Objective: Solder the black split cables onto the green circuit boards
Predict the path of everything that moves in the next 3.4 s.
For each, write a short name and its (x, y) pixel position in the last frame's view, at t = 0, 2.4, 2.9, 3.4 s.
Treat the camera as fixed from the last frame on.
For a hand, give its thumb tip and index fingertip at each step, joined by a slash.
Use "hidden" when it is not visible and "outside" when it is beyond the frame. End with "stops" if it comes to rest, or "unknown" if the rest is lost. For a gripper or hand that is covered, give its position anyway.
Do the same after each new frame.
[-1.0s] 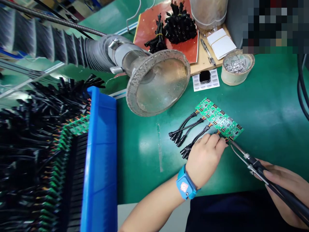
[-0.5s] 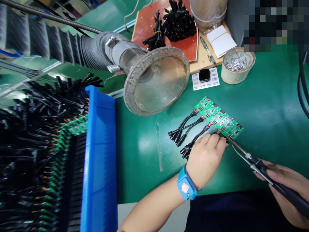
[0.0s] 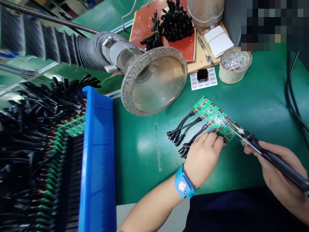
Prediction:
black soldering iron: (265, 153) hidden hidden (277, 161)
left hand: (225, 146)/(222, 142) (224, 139)/(221, 140) (223, 138)/(220, 141) (225, 146)/(222, 136)

